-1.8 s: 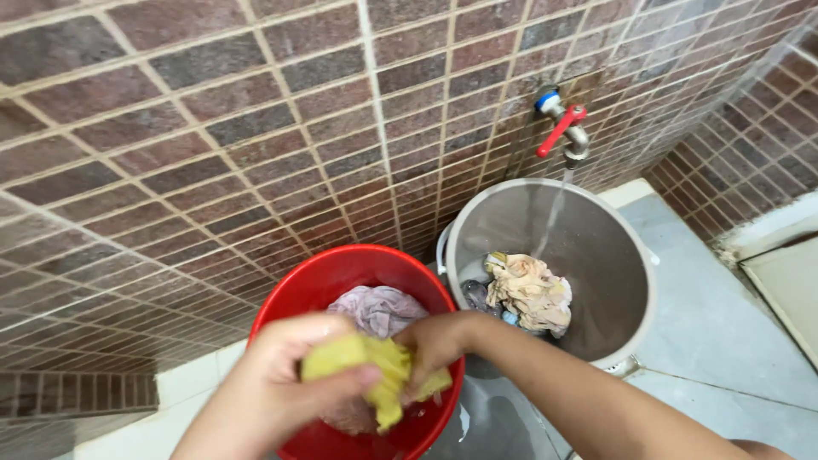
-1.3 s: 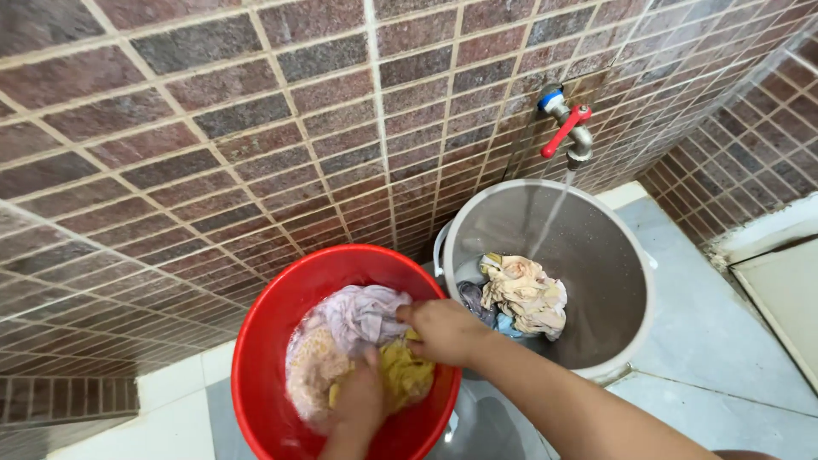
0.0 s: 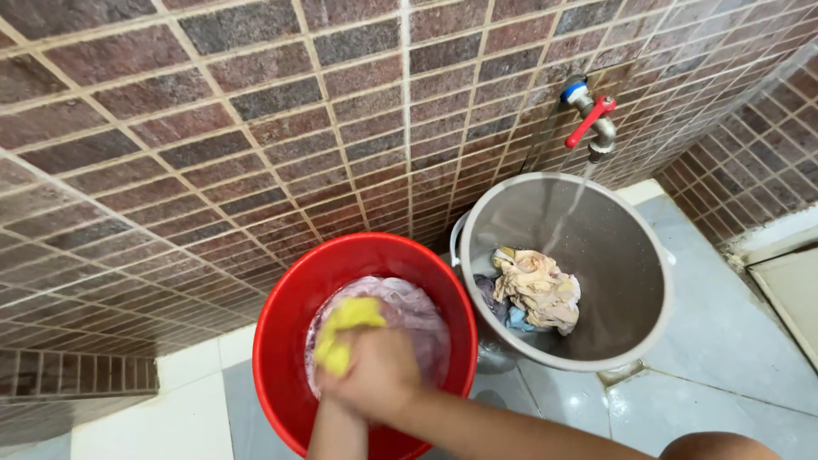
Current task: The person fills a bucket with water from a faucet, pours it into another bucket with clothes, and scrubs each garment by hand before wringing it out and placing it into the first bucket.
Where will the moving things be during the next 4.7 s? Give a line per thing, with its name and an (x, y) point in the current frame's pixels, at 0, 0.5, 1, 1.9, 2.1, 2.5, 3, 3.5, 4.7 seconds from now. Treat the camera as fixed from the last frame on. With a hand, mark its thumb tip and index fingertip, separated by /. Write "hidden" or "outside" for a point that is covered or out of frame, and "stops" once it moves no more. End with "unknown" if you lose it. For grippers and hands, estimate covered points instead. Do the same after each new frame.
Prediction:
yellow garment: (348, 330) (396, 358) (360, 368) (339, 323) (373, 327) (395, 365) (392, 379) (399, 377) (380, 308)
left hand: (347, 319)/(370, 308) (371, 338)/(376, 340) (386, 408)/(382, 399) (344, 303)/(342, 295) (365, 320)/(372, 314) (376, 358)/(378, 355) (370, 390)/(372, 388) (378, 386)/(376, 373) (360, 303)/(388, 304)
right hand: (325, 376)/(337, 343) (369, 308)/(394, 306) (399, 363)/(402, 334) (337, 317)/(354, 298) (352, 334)/(366, 318) (391, 347)/(407, 349) (401, 414)/(397, 391) (405, 368)/(402, 341) (354, 317)/(359, 315)

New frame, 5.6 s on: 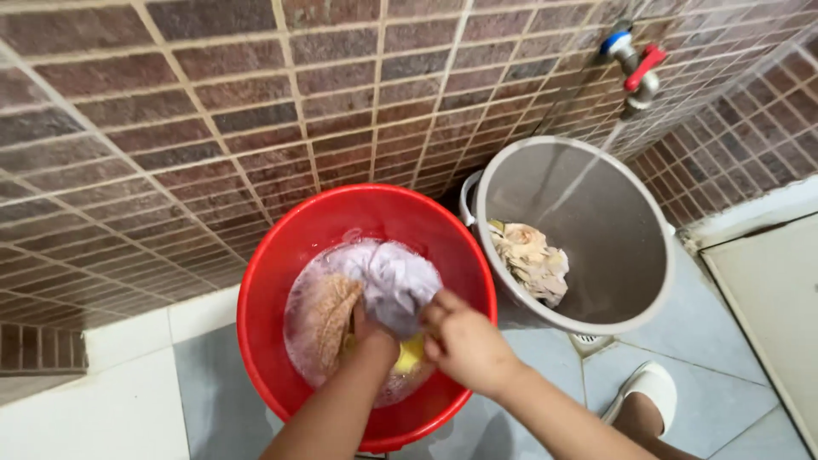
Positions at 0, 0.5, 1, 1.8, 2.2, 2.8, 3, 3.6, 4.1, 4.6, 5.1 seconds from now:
yellow garment: (404, 354) (446, 290) (427, 311) (413, 301) (596, 227) (540, 299) stops
pink and white patterned garment: hidden hidden hidden hidden hidden hidden hidden (343, 276) (360, 279) (384, 255) (389, 288)
pale mauve garment: (396, 281) (396, 281) (396, 281) (396, 281) (396, 281) (361, 276) (373, 318) (353, 370) stops
left hand: (408, 313)/(402, 309) (453, 214)/(465, 226) (457, 236)/(445, 244) (394, 235)/(401, 258) (391, 194)/(416, 203) (335, 223)/(332, 223) (357, 247)/(354, 242) (349, 320)/(347, 318) (341, 277)/(341, 270) (347, 219)/(374, 219) (384, 304)/(362, 263)
right hand: (431, 341)/(426, 324) (450, 246)/(405, 266) (471, 252)/(401, 263) (408, 323)/(419, 295) (563, 252)/(577, 207) (367, 309)/(410, 249) (346, 378)/(354, 351) (384, 320)/(388, 294) (376, 325)/(372, 299) (394, 230)/(382, 208) (421, 325)/(426, 302)

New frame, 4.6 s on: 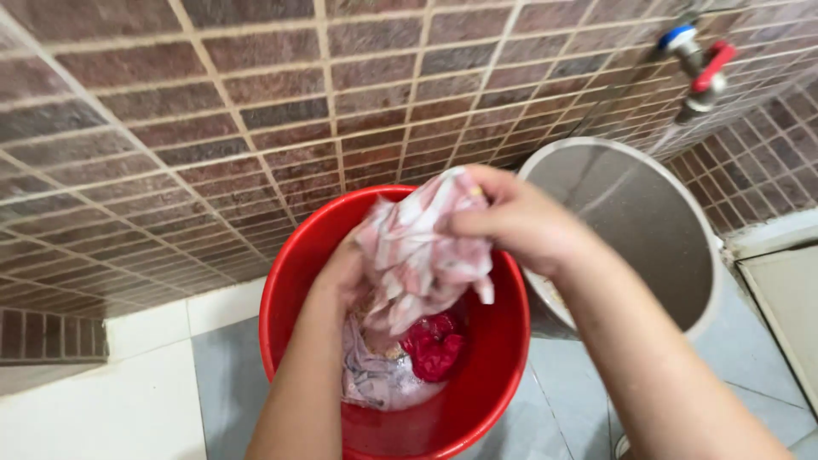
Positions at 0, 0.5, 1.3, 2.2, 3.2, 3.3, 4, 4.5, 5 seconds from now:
pink and white patterned garment: (422, 249) (413, 284) (436, 242) (388, 277) (384, 254) (383, 271) (401, 280) (398, 276) (397, 284)
left hand: (382, 210)/(408, 212) (408, 300)/(387, 256) (461, 258)/(466, 176) (381, 236)/(374, 232) (362, 243)/(373, 254) (400, 284)/(382, 289) (400, 276)/(415, 274) (376, 256)/(393, 264) (424, 323)/(416, 313)
right hand: (442, 223)/(428, 200) (454, 324)/(459, 301) (432, 301)/(426, 263) (398, 282)/(408, 274) (424, 213)/(409, 242) (396, 274)/(425, 262) (408, 267)/(419, 270) (402, 292)/(413, 303) (428, 327)/(421, 314)

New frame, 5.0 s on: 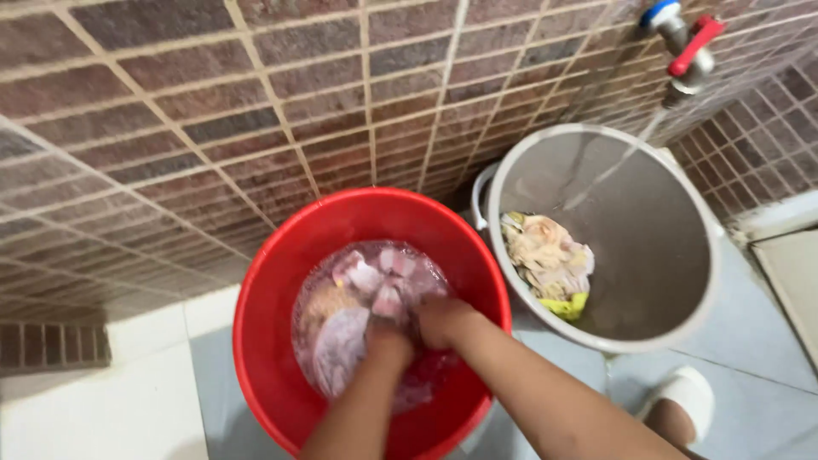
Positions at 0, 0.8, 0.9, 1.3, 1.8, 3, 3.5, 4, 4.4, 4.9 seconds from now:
pink and white patterned garment: (386, 284) (387, 298) (382, 300) (398, 304) (386, 294) (388, 302) (400, 281) (402, 255) (436, 298) (550, 218)
left hand: (416, 323)/(408, 313) (375, 280)/(386, 281) (371, 273)/(381, 272) (361, 282)/(340, 283) (423, 318)/(417, 300) (388, 279)/(367, 257) (364, 272)/(388, 259) (435, 261)/(433, 271) (472, 307)/(459, 321) (400, 263)/(385, 252)
right hand: (420, 328)/(413, 314) (393, 290)/(392, 293) (386, 323)/(396, 304) (417, 297)/(412, 272) (438, 321)/(448, 314) (449, 276)/(415, 312) (390, 299)/(411, 281) (351, 415)/(338, 400) (361, 401)/(348, 374) (526, 321)/(512, 310)

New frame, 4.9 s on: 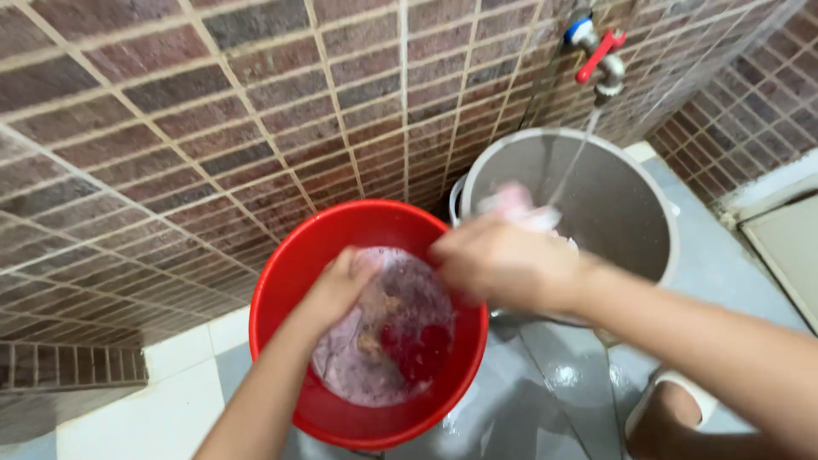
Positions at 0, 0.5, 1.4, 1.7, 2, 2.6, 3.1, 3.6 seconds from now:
pink and white patterned garment: (518, 215) (538, 218) stops
pale mauve garment: (343, 351) (366, 349) (367, 322) (365, 331) (365, 331) (362, 316) (327, 324) (379, 357)
left hand: (382, 263)/(371, 255) (390, 285)/(368, 251) (324, 329)/(325, 315) (334, 349)/(323, 355) (336, 349)/(327, 338) (329, 343)/(310, 331) (339, 359)/(316, 314) (334, 344)/(328, 352)
right hand: (474, 297)/(463, 289) (507, 290)/(478, 244) (420, 307)/(429, 287) (422, 306)/(434, 303) (426, 308)/(438, 305) (389, 392)/(366, 339) (346, 325)/(329, 301) (435, 357)/(435, 340)

